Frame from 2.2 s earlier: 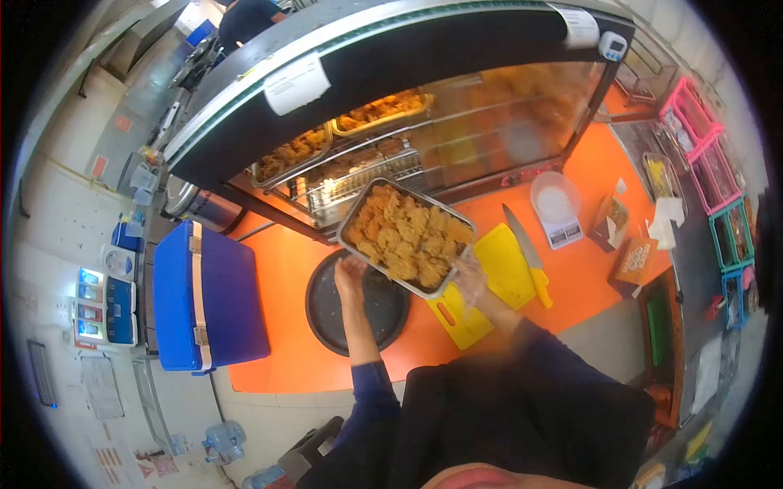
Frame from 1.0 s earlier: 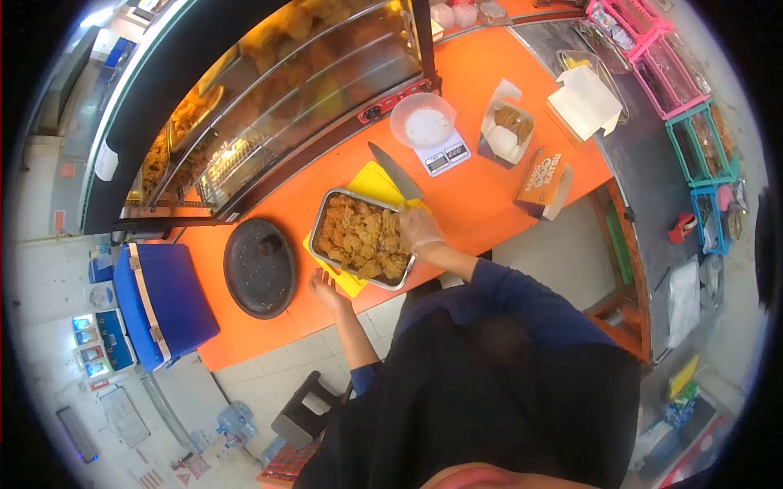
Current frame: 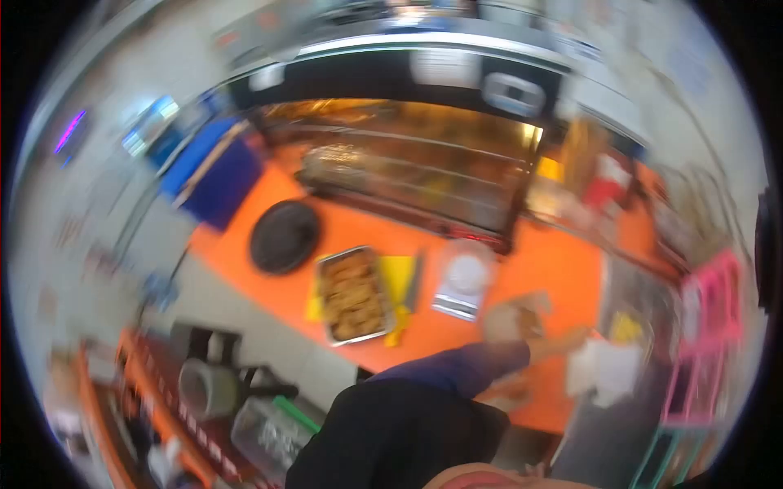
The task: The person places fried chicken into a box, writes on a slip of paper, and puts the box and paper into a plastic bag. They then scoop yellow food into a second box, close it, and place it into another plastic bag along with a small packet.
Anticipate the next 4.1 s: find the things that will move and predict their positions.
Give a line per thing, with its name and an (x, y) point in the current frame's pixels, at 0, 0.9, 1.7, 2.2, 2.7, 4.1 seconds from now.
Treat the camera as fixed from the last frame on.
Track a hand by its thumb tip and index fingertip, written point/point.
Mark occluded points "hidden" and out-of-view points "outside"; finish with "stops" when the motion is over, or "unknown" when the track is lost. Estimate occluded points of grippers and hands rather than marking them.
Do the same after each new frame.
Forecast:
white takeaway box with orange lettering: (604, 370) (249, 351) (237, 337) (268, 288) (292, 278) (287, 282)
fried chicken piece: hidden hidden (242, 339) (277, 287) hidden (286, 290)
fried chicken piece: hidden hidden hidden (350, 288) (293, 257) hidden
left hand: (589, 334)/(593, 334) (248, 377)/(235, 352) (222, 362)/(219, 348) (254, 305)/(250, 295) (279, 289)/(275, 282) (268, 291)/(273, 289)
right hand: (555, 447)/(564, 436) (274, 342)/(267, 337) (344, 309)/(349, 306) (355, 291)/(354, 276) (300, 269)/(295, 259) (289, 277)/(288, 264)

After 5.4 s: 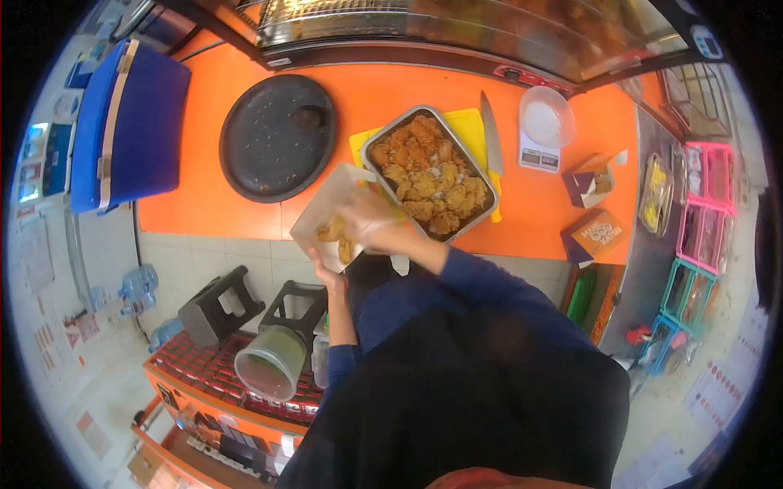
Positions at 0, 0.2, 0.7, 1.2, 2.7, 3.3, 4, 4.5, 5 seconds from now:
white takeaway box with orange lettering: (340, 220) (330, 223) (328, 211) (322, 205) (322, 202) (320, 211) stops
fried chicken piece: (329, 230) (323, 233) (319, 217) (316, 214) hidden hidden hidden hidden hidden
fried chicken piece: (346, 249) (339, 248) (334, 231) (333, 227) hidden hidden hidden hidden hidden
fried chicken piece: (358, 210) (351, 214) (346, 199) (343, 194) hidden hidden hidden hidden hidden
left hand: (313, 244)/(313, 233) (305, 247)/(302, 236) (311, 237)/(300, 224) (309, 235)/(297, 223) (299, 243)/(299, 226) (201, 282)/(203, 271) (118, 327)/(116, 335) (134, 358)/(136, 358) (128, 383)/(131, 386)
right hand: (352, 223)/(342, 210) (369, 206)/(360, 192) (445, 147)/(446, 141) (430, 181)/(431, 177) (306, 225)/(305, 214) (148, 234)/(121, 210) (116, 327)/(119, 325) (101, 346)/(102, 345) (118, 417)/(120, 418)

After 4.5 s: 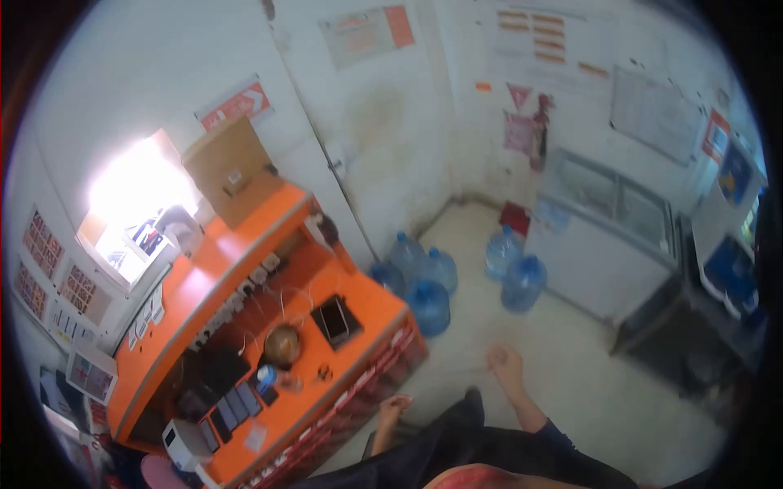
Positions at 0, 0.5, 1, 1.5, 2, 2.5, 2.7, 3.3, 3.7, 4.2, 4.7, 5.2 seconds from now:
white door: (373, 128) (373, 128) (362, 118) (359, 121) (358, 123) (361, 124) (361, 124) hidden hidden hidden hidden hidden
left hand: (410, 397)/(408, 397) (392, 278)/(384, 279) (394, 259)/(390, 267) (411, 247)/(407, 256) (424, 258)/(422, 268) (417, 275)/(413, 286) (443, 324)/(439, 338) (438, 486)/outside outside unknown
right hand: (485, 352)/(485, 351) (360, 147)/(357, 150) (334, 120)/(333, 126) (328, 118)/(329, 124) (326, 120)/(324, 122) (386, 209)/(388, 214) (442, 289)/(444, 295) (422, 477)/(401, 477) outside outside unknown

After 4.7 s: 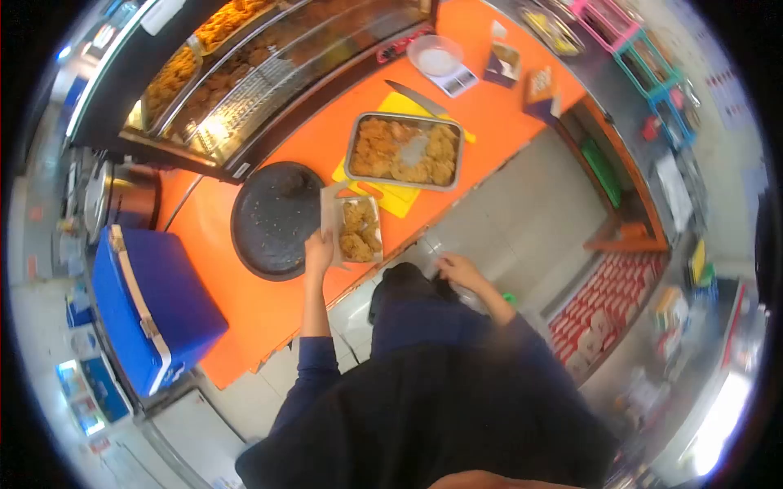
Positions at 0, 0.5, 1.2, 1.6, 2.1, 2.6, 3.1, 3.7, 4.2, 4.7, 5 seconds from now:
white takeaway box with orange lettering: (354, 227) (345, 247) (506, 125) (616, 105) (627, 99) stops
white paper slip: (163, 13) (163, 13) (163, 13) (163, 13) (163, 13) (163, 13) outside (585, 83) (642, 147) stops
left hand: (331, 225)/(322, 224) (317, 258)/(314, 264) (483, 108)/(472, 111) (620, 77)/(614, 73) (630, 74)/(627, 65) (406, 5)/(398, 10) outside outside (642, 143)/(646, 140) (640, 147)/(642, 135) (640, 145)/(642, 134)
right hand: (438, 256)/(439, 262) (381, 245)/(391, 246) (534, 146)/(530, 156) (622, 127)/(618, 132) (605, 86)/(602, 85) (523, 54)/(521, 48) (559, 71)/(556, 67) (680, 126)/(681, 125) (677, 134)/(678, 134) (653, 153)/(653, 153) (653, 144)/(646, 143)

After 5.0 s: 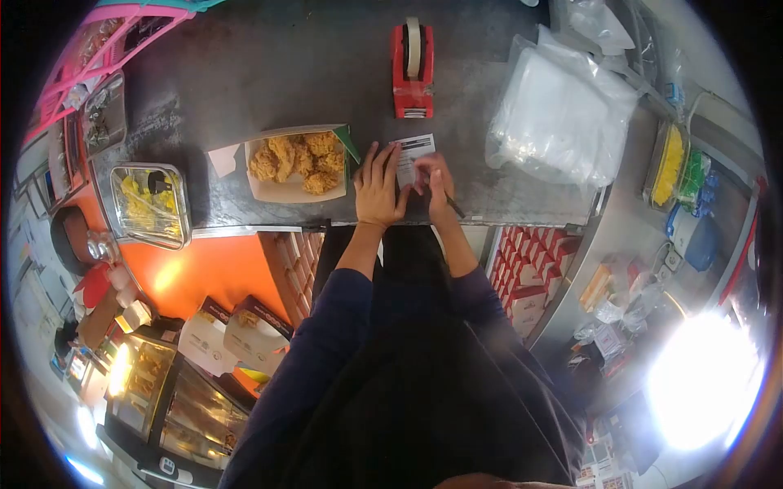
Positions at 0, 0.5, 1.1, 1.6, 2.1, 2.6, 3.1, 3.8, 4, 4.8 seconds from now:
white takeaway box with orange lettering: (294, 163) (294, 163) (294, 163) (294, 163) (292, 173) (294, 179) (299, 173) (300, 171) (300, 178) (311, 178)
black pen: (445, 198) (434, 197) (442, 198) (434, 189) (425, 180) stops
left hand: (410, 183)/(397, 143) (407, 183)/(396, 142) (409, 183)/(397, 142) (227, 204)/(182, 199) (225, 195)/(237, 164) (275, 205)/(252, 151) (300, 210)/(281, 149) (289, 212)/(287, 153) (291, 221)/(293, 166) (314, 207)/(299, 153)
right hand: (437, 165)/(419, 170) (421, 165)/(421, 168) (432, 170)/(434, 166) (371, 170)/(373, 132) (344, 172)/(337, 149) (320, 205)/(300, 153) (315, 185)/(289, 144) (317, 203)/(295, 148) (316, 215)/(298, 161) (410, 107)/(400, 105)

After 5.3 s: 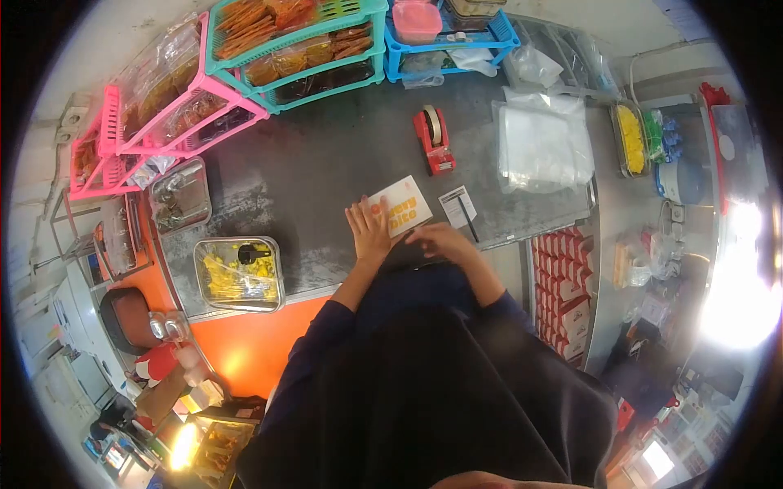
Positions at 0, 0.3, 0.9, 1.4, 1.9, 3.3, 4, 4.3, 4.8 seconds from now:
clear plastic bag: (543, 144) (543, 144) (543, 144) (543, 150) (546, 149) (552, 149) (566, 191) (571, 208) (535, 228)
left hand: (405, 229)/(382, 195) (400, 227)/(382, 195) (401, 202)/(379, 190) (552, 203)/(559, 188) (550, 202)/(557, 179) (536, 136)/(538, 144) (578, 185)/(572, 192) (537, 178)/(530, 175) (519, 224)/(509, 228)
right hand: (417, 223)/(412, 236) (404, 227)/(401, 240) (538, 164)/(540, 162) (551, 167)/(553, 164) (563, 160)/(561, 159) (567, 140)/(568, 134) (578, 205)/(577, 201) (616, 196)/(622, 189) (573, 189)/(571, 184)

